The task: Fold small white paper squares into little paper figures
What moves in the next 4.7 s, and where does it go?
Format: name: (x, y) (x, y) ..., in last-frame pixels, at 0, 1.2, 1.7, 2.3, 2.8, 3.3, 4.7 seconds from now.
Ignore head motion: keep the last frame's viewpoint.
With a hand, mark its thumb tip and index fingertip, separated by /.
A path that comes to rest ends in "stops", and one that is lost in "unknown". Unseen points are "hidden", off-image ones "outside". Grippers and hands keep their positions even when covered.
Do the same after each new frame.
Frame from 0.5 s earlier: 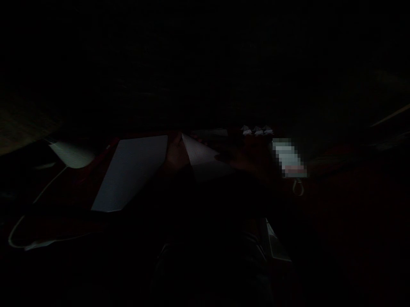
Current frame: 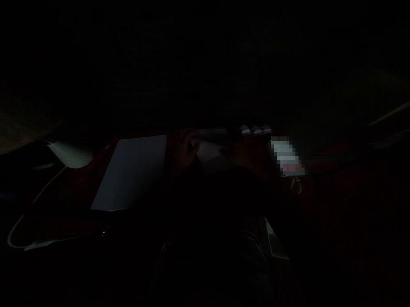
left hand: (199, 143)/(198, 135) (205, 152)/(205, 143) (197, 149)/(202, 143) (206, 152)/(206, 142) (207, 156)/(212, 143) (209, 157)/(213, 144) (209, 160)/(214, 150)

